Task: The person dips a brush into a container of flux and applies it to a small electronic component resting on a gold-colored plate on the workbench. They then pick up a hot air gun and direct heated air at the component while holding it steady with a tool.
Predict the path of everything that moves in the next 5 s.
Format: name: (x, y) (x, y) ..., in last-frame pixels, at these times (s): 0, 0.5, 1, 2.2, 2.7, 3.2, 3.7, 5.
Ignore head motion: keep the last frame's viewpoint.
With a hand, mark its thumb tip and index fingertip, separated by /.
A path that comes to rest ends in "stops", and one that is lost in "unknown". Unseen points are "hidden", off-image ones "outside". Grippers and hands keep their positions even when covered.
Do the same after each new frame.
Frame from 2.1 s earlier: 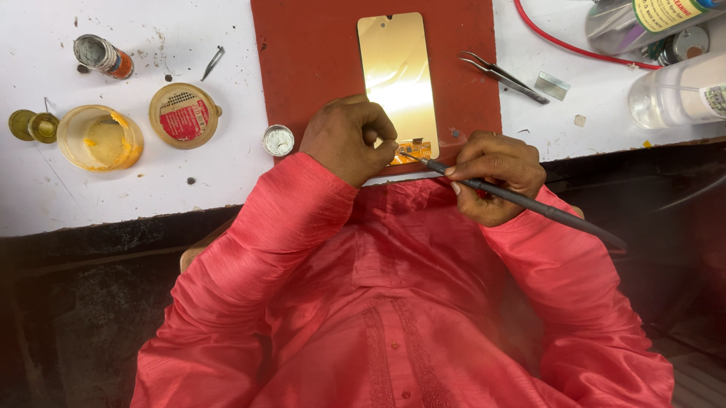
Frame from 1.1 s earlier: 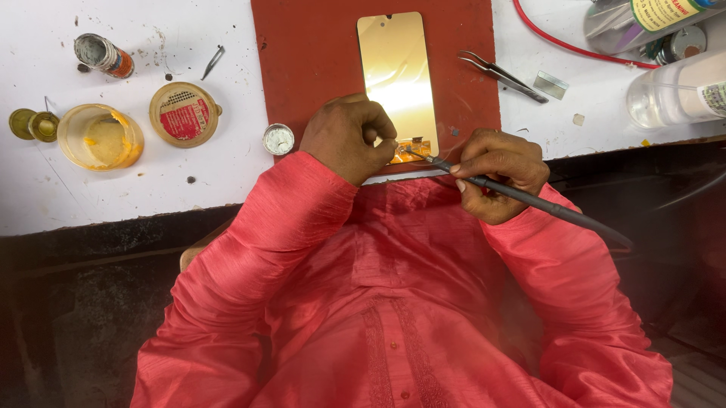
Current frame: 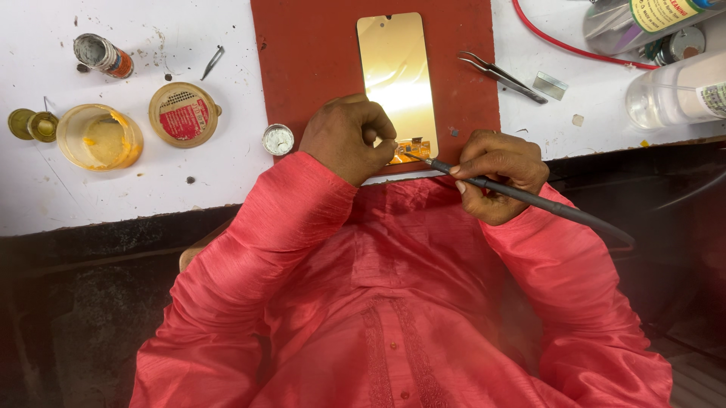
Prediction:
black soldering iron: (515, 194) (514, 195) (513, 195) (507, 201) (506, 202) (505, 203) (506, 202) (503, 208)

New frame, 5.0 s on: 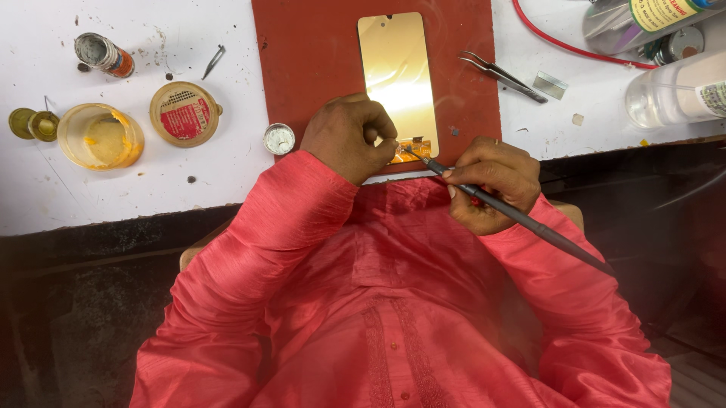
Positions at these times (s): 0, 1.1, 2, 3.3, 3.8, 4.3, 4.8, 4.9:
black soldering iron: (504, 207) (506, 205) (524, 203) hidden hidden hidden hidden hidden
left hand: (389, 145)/(382, 142) (388, 145)/(382, 142) (388, 145)/(382, 143) (354, 150)/(364, 130) (351, 144)/(355, 127) (362, 149)/(365, 132) (370, 155)/(378, 139) (372, 156)/(379, 138)
right hand: (451, 179)/(450, 174) (449, 178)/(450, 172) (465, 178)/(471, 172) outside outside outside (588, 114)/(602, 101) (540, 88)/(551, 66)

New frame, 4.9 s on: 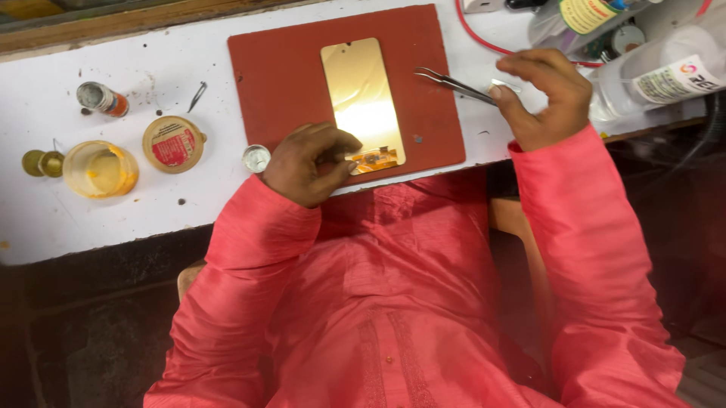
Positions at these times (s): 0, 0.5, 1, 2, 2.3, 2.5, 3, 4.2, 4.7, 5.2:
long curved-tip tweezers: (458, 85) (458, 84) (472, 145) (460, 146) (460, 145) (459, 145) (479, 146) outside outside outside
tiny dark chip: (419, 138) (419, 138) (419, 138) (419, 138) (419, 138) (417, 139) (436, 138) hidden hidden hidden
left hand: (348, 166)/(353, 149) (348, 165)/(355, 149) (344, 164)/(354, 150) (344, 165)/(355, 150) (345, 165)/(355, 151) (346, 164)/(355, 151) (343, 164)/(353, 150) outside unknown
right hand: (498, 91)/(504, 70) (447, 91)/(455, 71) (467, 150)/(471, 132) (459, 151)/(462, 137) (459, 149)/(462, 134) (457, 149)/(460, 134) (477, 149)/(480, 134) outside outside outside

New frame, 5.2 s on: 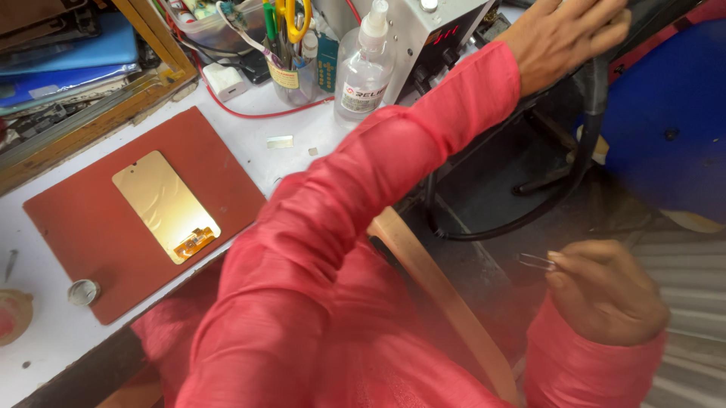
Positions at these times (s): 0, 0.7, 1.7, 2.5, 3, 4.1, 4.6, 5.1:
long curved-tip tweezers: (558, 267) hidden (248, 218) (239, 213) (226, 220) (237, 214) (233, 216) (223, 223)
tiny dark chip: hidden hidden (215, 233) (204, 229) (193, 239) (205, 233) (201, 235) (191, 242)
black hot air gun with hose: hidden outside (14, 359) (32, 348) (18, 361) (35, 351) stops
right hand: (549, 271)/(562, 255) (582, 323)/(591, 308) (252, 221)/(239, 210) (243, 215)/(231, 207) (231, 225)/(215, 218) (243, 218)/(227, 213) (239, 220)/(224, 215) (226, 226)/(215, 221)

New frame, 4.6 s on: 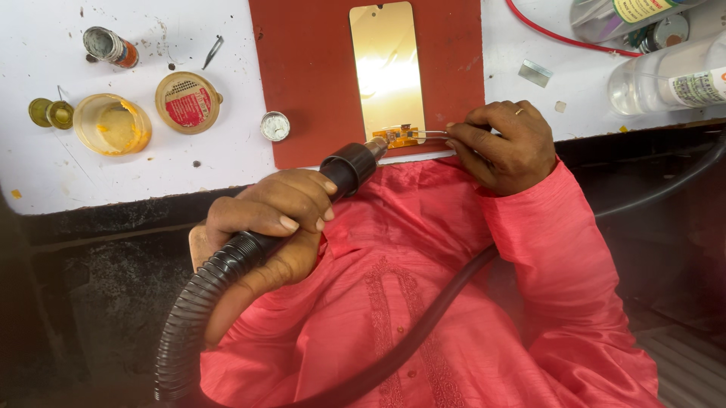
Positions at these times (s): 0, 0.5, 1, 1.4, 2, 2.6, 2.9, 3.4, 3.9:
long curved-tip tweezers: (455, 136) (442, 137) stops
tiny dark chip: (407, 134) (395, 136) stops
left hand: (212, 333)/(274, 218) (208, 339)/(272, 221) (213, 348)/(275, 228) stops
right hand: (453, 141)/(452, 131) (439, 140)/(439, 132) (439, 141)/(439, 133) (435, 141)/(436, 134) (432, 141)/(434, 134) (434, 142)/(434, 134) (433, 142)/(435, 134) (432, 143)/(434, 135) (437, 141)/(437, 130)

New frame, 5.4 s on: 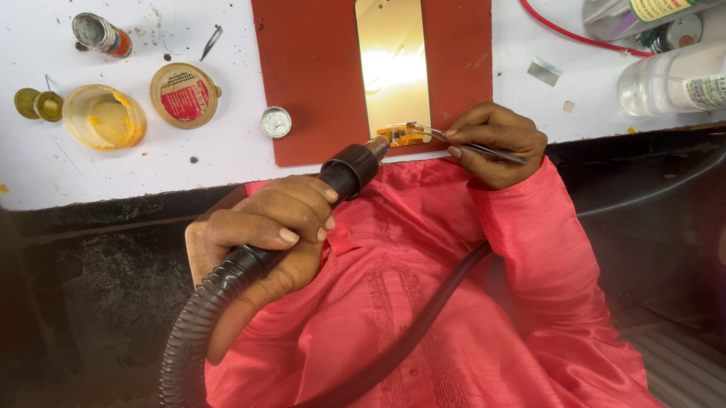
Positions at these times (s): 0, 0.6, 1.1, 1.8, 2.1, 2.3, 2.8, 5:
long curved-tip tweezers: (467, 144) (462, 145) (459, 145) (457, 145) (462, 147) (464, 154) (620, 232) hidden
black hot air gun with hose: (306, 204) (308, 204) (307, 205) (306, 206) (306, 206) (306, 206) (305, 204) (114, 379)
left hand: (216, 356)/(277, 230) (211, 359)/(280, 232) (210, 370)/(279, 234) (213, 367)/(279, 236) (216, 362)/(278, 236) (218, 359)/(278, 237) (206, 365)/(267, 241) outside
right hand: (452, 147)/(453, 133) (443, 149)/(447, 135) (439, 148)/(444, 138) (438, 148)/(441, 139) (441, 149)/(444, 140) (442, 153)/(445, 143) (601, 226)/(606, 213) (209, 11)/(207, 6)

